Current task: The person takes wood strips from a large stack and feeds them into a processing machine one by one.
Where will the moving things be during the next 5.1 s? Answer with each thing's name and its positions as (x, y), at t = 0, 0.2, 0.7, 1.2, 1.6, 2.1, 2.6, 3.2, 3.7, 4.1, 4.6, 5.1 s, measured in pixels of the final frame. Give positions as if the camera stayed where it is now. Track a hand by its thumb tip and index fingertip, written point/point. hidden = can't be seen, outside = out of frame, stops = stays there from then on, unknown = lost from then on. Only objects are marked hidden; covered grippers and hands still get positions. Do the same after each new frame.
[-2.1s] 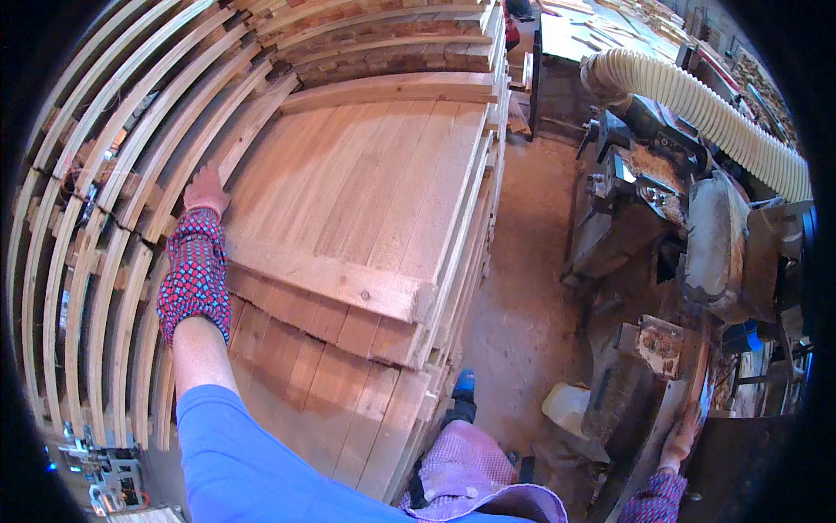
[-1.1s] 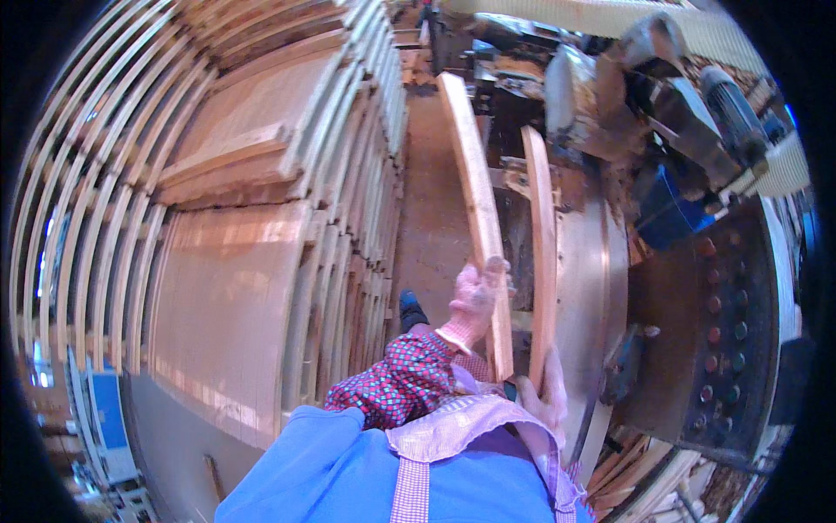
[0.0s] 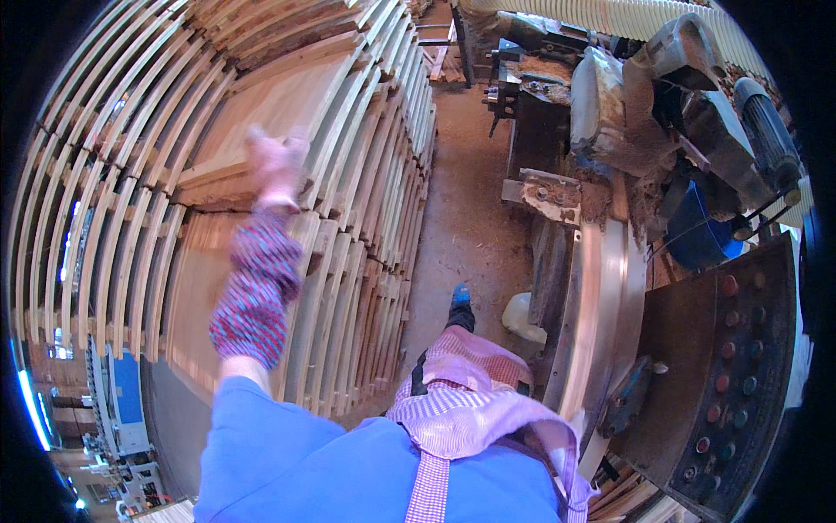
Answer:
wood strip: (587, 320) (601, 295) (611, 229) hidden hidden hidden hidden hidden hidden hidden hidden hidden
wood strip: hidden hidden (277, 222) (593, 314) (621, 250) (615, 204) hidden hidden hidden hidden hidden hidden
wood strip: hidden hidden (272, 260) (546, 252) (534, 241) (575, 280) (612, 253) (610, 191) hidden hidden hidden hidden
wood strip: hidden hidden hidden hidden hidden hidden hidden (251, 106) (550, 260) (604, 303) (619, 226) hidden
wood strip: hidden hidden hidden hidden hidden hidden hidden (253, 139) (525, 249) (545, 252) (526, 236) (595, 341)
left hand: (306, 138)/(265, 135) (237, 154)/(225, 159) (276, 223)/(272, 198) (529, 312)/(520, 257) (524, 295)/(511, 252) (509, 249)/(488, 201) (301, 49)/(280, 61) (253, 102)/(260, 106) (518, 308)/(525, 268) (530, 312)/(540, 273) (529, 304)/(525, 258) (340, 132)/(316, 89)
right hand: (554, 411)/(584, 388) (570, 403)/(591, 386) (570, 249)/(575, 233) (532, 417)/(566, 393) (595, 309)/(608, 294) (537, 398)/(565, 374) (590, 342)/(606, 325) (553, 237)/(560, 220) (524, 363)/(545, 330) (564, 386)/(577, 365) (532, 325)/(563, 289) (549, 420)/(571, 406)

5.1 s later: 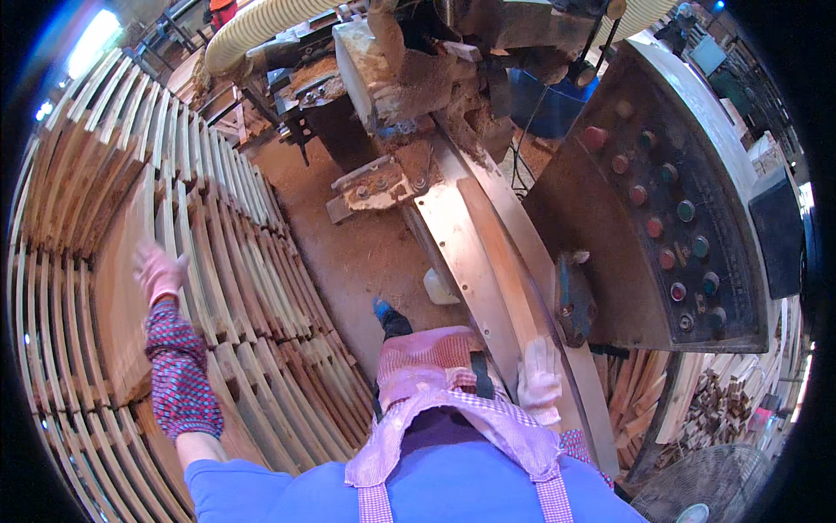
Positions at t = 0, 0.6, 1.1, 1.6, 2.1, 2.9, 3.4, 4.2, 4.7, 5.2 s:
wood strip: (507, 275) (461, 162) hidden hidden hidden hidden hidden hidden hidden hidden
wood strip: hidden (171, 245) (474, 258) (455, 151) (430, 132) hidden hidden hidden hidden hidden
wood strip: hidden hidden (394, 254) (351, 243) (463, 256) (442, 150) hidden hidden hidden hidden
wood strip: hidden hidden hidden hidden hidden (189, 260) (503, 260) (427, 146) hidden hidden
wood strip: hidden hidden hidden hidden hidden hidden (371, 241) (421, 245) (460, 175) (421, 153)
wood strip: hidden hidden hidden hidden hidden hidden hidden hidden (135, 267) (287, 237)
left hand: (184, 259)/(145, 238) (182, 271)/(186, 265) (396, 258)/(401, 251) (362, 252)/(368, 250) (280, 262)/(242, 228) (232, 288)/(233, 273) (385, 268)/(387, 261) (360, 273)/(323, 242) (156, 316)/(131, 300) (357, 277)/(357, 264)
right hand: (521, 364)/(530, 340) (432, 210)/(433, 191) (494, 360)/(503, 329) (458, 182)/(454, 163) (492, 360)/(503, 323) (386, 248)/(379, 214) (512, 354)/(520, 326) (475, 347)/(482, 309) (487, 228)/(483, 206) (397, 341)/(394, 281)

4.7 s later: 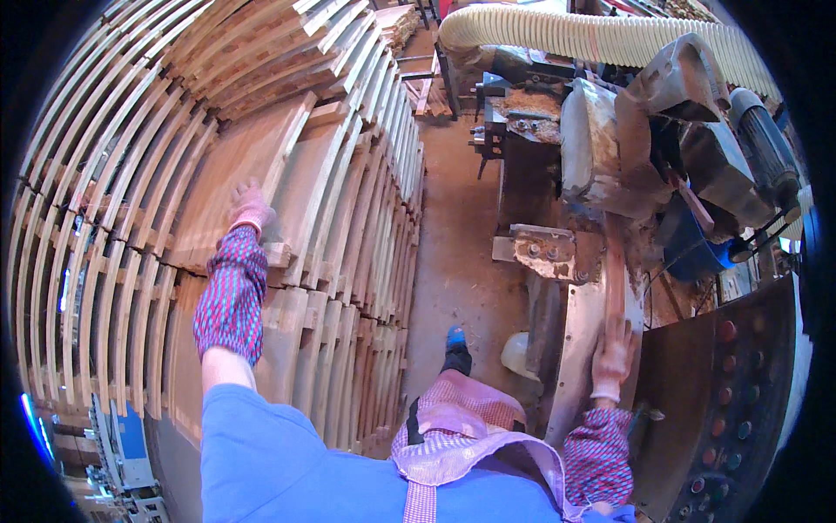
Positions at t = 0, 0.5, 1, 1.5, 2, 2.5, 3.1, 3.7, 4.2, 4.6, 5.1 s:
wood strip: (615, 288) (616, 263) hidden hidden hidden hidden hidden hidden hidden hidden hidden
wood strip: (277, 163) (487, 268) (611, 323) (637, 280) hidden hidden hidden hidden hidden hidden hidden
wood strip: hidden (464, 261) (511, 294) (558, 285) (622, 326) (631, 267) hidden hidden hidden hidden hidden
wood strip: hidden hidden hidden hidden hidden hidden (587, 380) (614, 284) hidden hidden hidden
wood strip: hidden hidden hidden hidden hidden hidden (508, 302) (500, 294) (585, 386) (616, 272) hidden
wood strip: hidden hidden hidden hidden hidden hidden hidden hidden (248, 185) (258, 175) (433, 253)
left hand: (267, 217)/(251, 187) (501, 327)/(501, 312) (507, 338)/(505, 323) (543, 353)/(539, 318) (519, 328)/(515, 313) (503, 308)/(505, 300) (506, 305)/(522, 320) (496, 311)/(520, 308) (331, 191)/(298, 156) (243, 201)/(240, 198) (489, 292)/(480, 263)
right hand: (602, 340)/(610, 320) (491, 398)/(523, 348) (577, 402)/(598, 383) (524, 407)/(559, 368) (581, 397)/(597, 383) (556, 297)/(569, 272) (537, 462)/(561, 445) (588, 328)/(600, 314) (550, 465)/(573, 450) (611, 331)/(619, 304) (493, 365)/(509, 312)

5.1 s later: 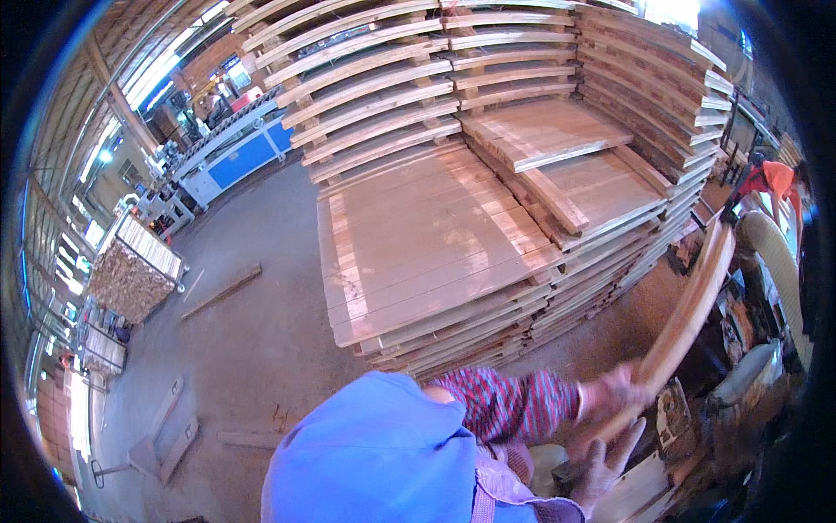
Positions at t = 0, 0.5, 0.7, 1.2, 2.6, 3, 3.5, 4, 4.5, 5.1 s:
wood strip: (673, 340) (615, 522) (667, 480) hidden hidden hidden hidden hidden hidden hidden
wood strip: (679, 346) (653, 415) (652, 412) (688, 364) (673, 479) (699, 471) hidden hidden hidden hidden
wood strip: hidden hidden hidden hidden (681, 265) (644, 494) (681, 481) (698, 461) hidden hidden
wood strip: hidden hidden hidden hidden hidden (652, 472) (658, 448) (638, 476) (667, 482) (707, 458)
wood strip: hidden hidden hidden hidden hidden hidden hidden (607, 165) (576, 140) (657, 303)
left hand: (651, 397)/(656, 376) (630, 435)/(629, 445) (621, 435)/(625, 437) (654, 416)/(655, 405) (660, 289)/(668, 289) (610, 468)/(609, 463) (614, 452)/(610, 451) (600, 459)/(623, 424) (538, 154)/(544, 124) (630, 307)/(633, 309)
right hand: (601, 440)/(639, 422) outside (588, 513)/(619, 505) (594, 452)/(624, 437) (633, 500)/(650, 508) (543, 510)/(575, 517) (637, 498)/(649, 496) (533, 518)/(563, 520) outside (607, 407)/(633, 397)

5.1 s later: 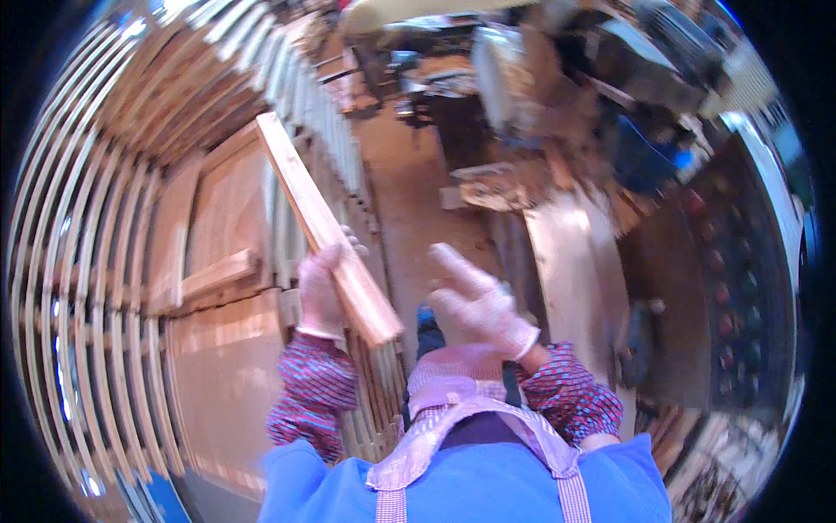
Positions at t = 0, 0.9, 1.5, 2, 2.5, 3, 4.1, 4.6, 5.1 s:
wood strip: (324, 229) (573, 197) hidden hidden hidden hidden hidden hidden hidden
wood strip: hidden (443, 240) (588, 310) (577, 194) hidden hidden hidden hidden hidden
wood strip: hidden (183, 225) (183, 225) (185, 213) (401, 218) (578, 244) hidden hidden hidden
wood strip: hidden hidden hidden hidden (373, 222) (466, 254) (583, 235) (559, 180) hidden
wood strip: hidden hidden hidden hidden hidden hidden (179, 216) (209, 226) (501, 240)
left hand: (334, 243)/(344, 232) (470, 280)/(470, 272) (258, 214)/(223, 195) (188, 260)/(176, 249) (429, 268)/(429, 256) (480, 290)/(480, 283) (185, 244)/(164, 231) (211, 230)/(224, 232) (493, 266)/(492, 252)
right hand: (435, 299)/(441, 254) (576, 242)/(586, 222) (580, 407)/(594, 388) (588, 231)/(595, 212) (433, 346)/(456, 283) (582, 338)/(597, 314) (595, 327)/(606, 307) (522, 214)/(528, 195) (511, 351)/(532, 308)

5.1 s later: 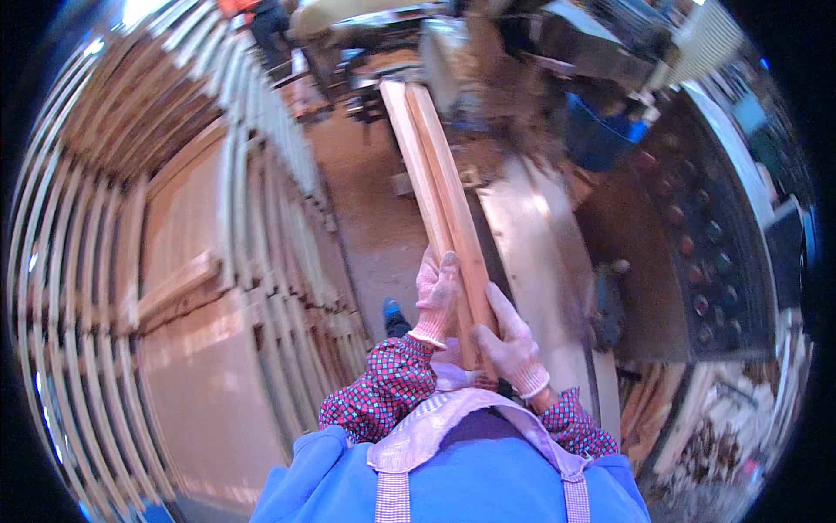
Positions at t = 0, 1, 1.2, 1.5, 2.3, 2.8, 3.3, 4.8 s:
wood strip: (460, 222) (492, 159) (492, 159) hidden hidden hidden hidden hidden
wood strip: (432, 216) (459, 220) (542, 265) (528, 198) (523, 171) (523, 171) hidden hidden
wood strip: hidden (126, 246) (126, 246) (127, 234) (255, 229) (534, 288) (522, 188) hidden
wood strip: hidden hidden hidden hidden hidden (431, 242) (394, 218) (489, 154)
left hand: (452, 251)/(450, 238) (467, 278)/(450, 252) (286, 227)/(256, 201) (137, 271)/(116, 259) (264, 266)/(275, 239) (448, 267)/(451, 264) (417, 259)/(417, 253) (145, 266)/(155, 271)
right hand: (477, 331)/(493, 288) (486, 330)/(494, 289) (542, 365)/(554, 341) (544, 255)/(544, 233) (410, 293)/(402, 265) (529, 383)/(549, 357) (530, 236)/(538, 219) (448, 202)/(448, 187)

